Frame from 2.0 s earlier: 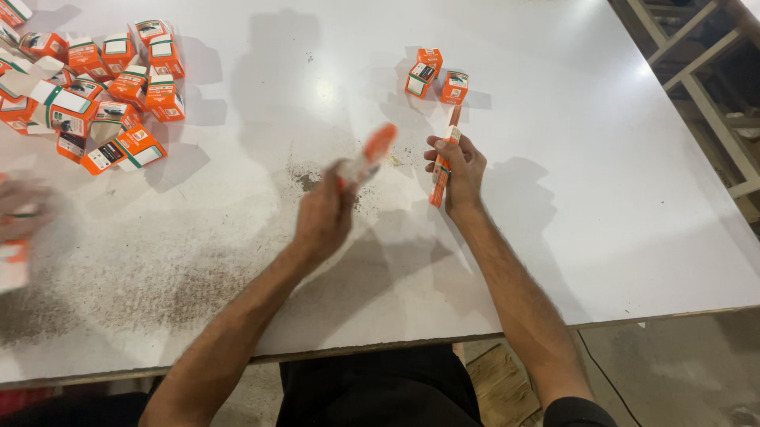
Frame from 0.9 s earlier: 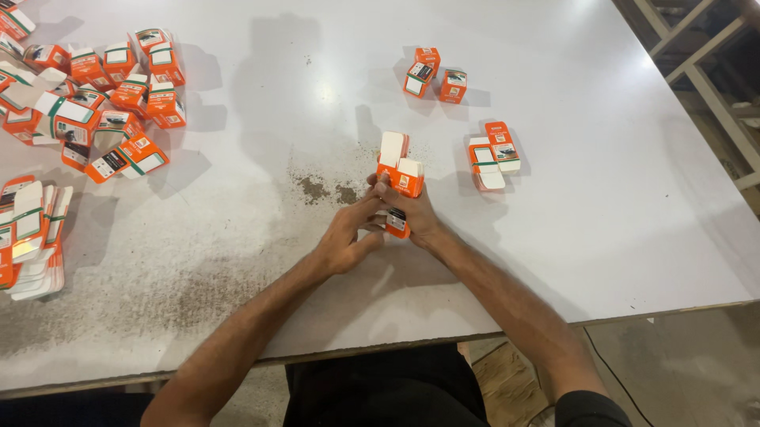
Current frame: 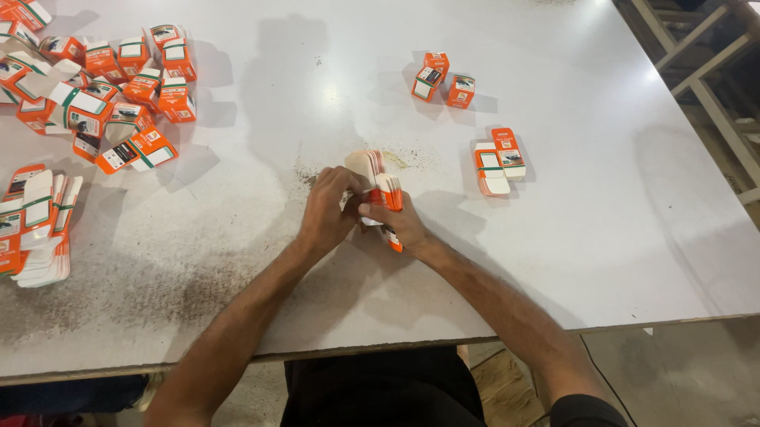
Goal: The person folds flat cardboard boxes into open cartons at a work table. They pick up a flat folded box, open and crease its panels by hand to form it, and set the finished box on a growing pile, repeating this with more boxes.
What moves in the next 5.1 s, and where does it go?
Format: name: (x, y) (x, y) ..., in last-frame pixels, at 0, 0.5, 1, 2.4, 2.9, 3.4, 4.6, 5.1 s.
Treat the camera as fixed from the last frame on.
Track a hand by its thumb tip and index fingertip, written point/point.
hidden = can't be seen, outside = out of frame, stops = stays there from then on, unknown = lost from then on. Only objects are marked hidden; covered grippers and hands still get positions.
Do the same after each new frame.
stack of flat orange boxes: (382, 196) (394, 185) (396, 173) (393, 175) (384, 187) (398, 178) (397, 182) (382, 182)
orange and white carton: hidden (382, 211) (374, 196) (376, 204) (257, 120) outside stops
orange and white carton: hidden hidden hidden hidden hidden (383, 197) (366, 192) (359, 196)
left hand: (361, 200)/(357, 193) (364, 189)/(365, 164) (362, 187)/(353, 170) (364, 183)/(362, 195) (347, 180)/(344, 153) (356, 182)/(351, 176) (350, 177)/(350, 188) (345, 185)/(334, 161)
right hand: (361, 205)/(355, 197) (372, 197)/(365, 185) (374, 193)/(371, 180) (366, 195)/(375, 178) (373, 194)/(361, 183) (387, 186)/(363, 184) (386, 184)/(372, 176) (358, 217)/(363, 184)

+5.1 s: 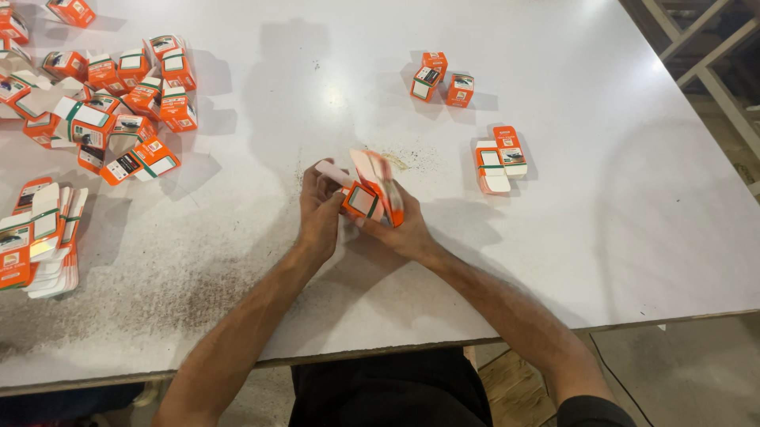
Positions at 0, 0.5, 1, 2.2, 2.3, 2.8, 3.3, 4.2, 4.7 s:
stack of flat orange boxes: (382, 184) (395, 178) (397, 175) (398, 175) (395, 178) (399, 178) (402, 178) (389, 192) (399, 181)
orange and white carton: (360, 199) (376, 209) (312, 155) outside stops
left hand: (346, 189)/(334, 165) (349, 180)/(355, 178) (309, 163)/(300, 158) (352, 186)/(359, 187) (352, 177)/(359, 202) (355, 188)/(359, 182) (359, 189)/(365, 192) (353, 196)/(353, 163) (354, 189)/(351, 187)
right hand: (359, 220)/(364, 187) (378, 192)/(368, 181) (367, 203)/(383, 165) (376, 195)/(372, 181) (367, 205)/(370, 185) (379, 198)/(373, 181) (385, 190)/(378, 176) (383, 194)/(366, 188) (387, 190)/(362, 186)

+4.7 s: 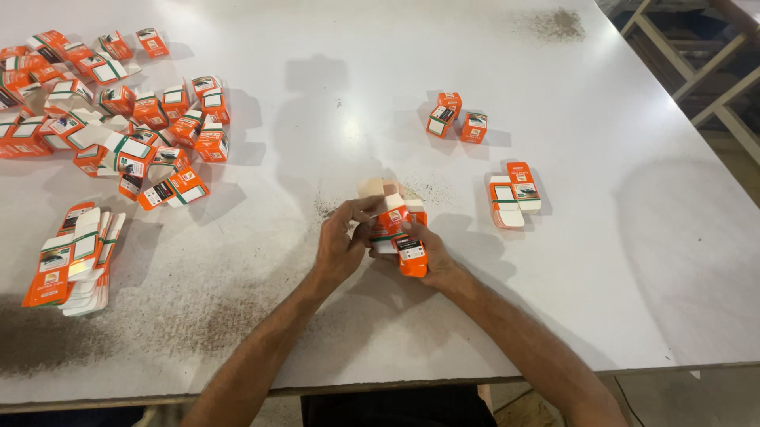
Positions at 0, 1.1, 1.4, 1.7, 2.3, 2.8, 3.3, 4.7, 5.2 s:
stack of flat orange boxes: (413, 213) (411, 214) (410, 218) (408, 220) (402, 214) (397, 221) (406, 215) (398, 228) (404, 214)
orange and white carton: (398, 230) (390, 227) (391, 233) (391, 236) (378, 233) (376, 237) (392, 247) hidden hidden
left hand: (369, 220)/(367, 219) (326, 194)/(318, 177) (371, 225)/(363, 217) (365, 220)/(362, 217) (366, 220)/(355, 212) (361, 226)/(357, 209) (369, 221)/(372, 220) (378, 233)/(379, 219) (373, 226)/(371, 198)
right hand: (402, 222)/(377, 217) (404, 226)/(375, 215) (395, 238)/(376, 223) (403, 228)/(373, 223) (382, 241)/(380, 217) (369, 256)/(372, 226) (392, 233)/(383, 219) (392, 236)/(379, 225) (386, 235)/(384, 214)

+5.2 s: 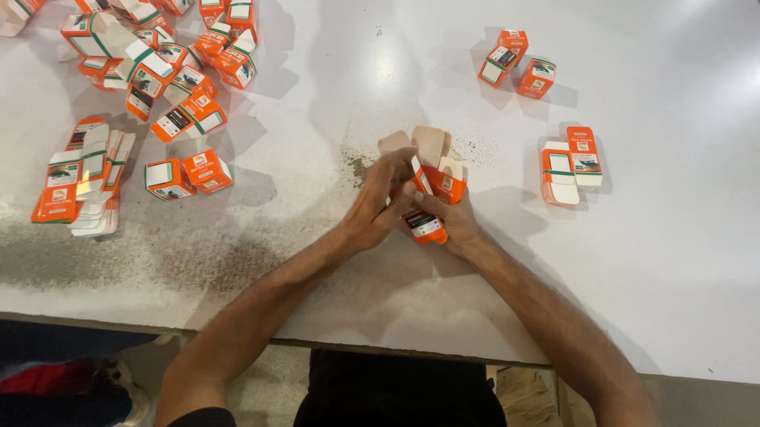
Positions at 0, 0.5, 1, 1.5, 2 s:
stack of flat orange boxes: (441, 172) (434, 177) (444, 170) (450, 170) (432, 193)
orange and white carton: (418, 202) (410, 191) (422, 204) (393, 162) hidden
left hand: (407, 182)/(408, 150) (394, 177)/(389, 155) (401, 173)/(402, 170) (385, 148)/(381, 151) (407, 191)/(417, 164)
right hand: (417, 193)/(417, 169) (401, 211)/(414, 170) (420, 194)/(419, 168) (407, 198)/(433, 157) (427, 190)/(409, 178)

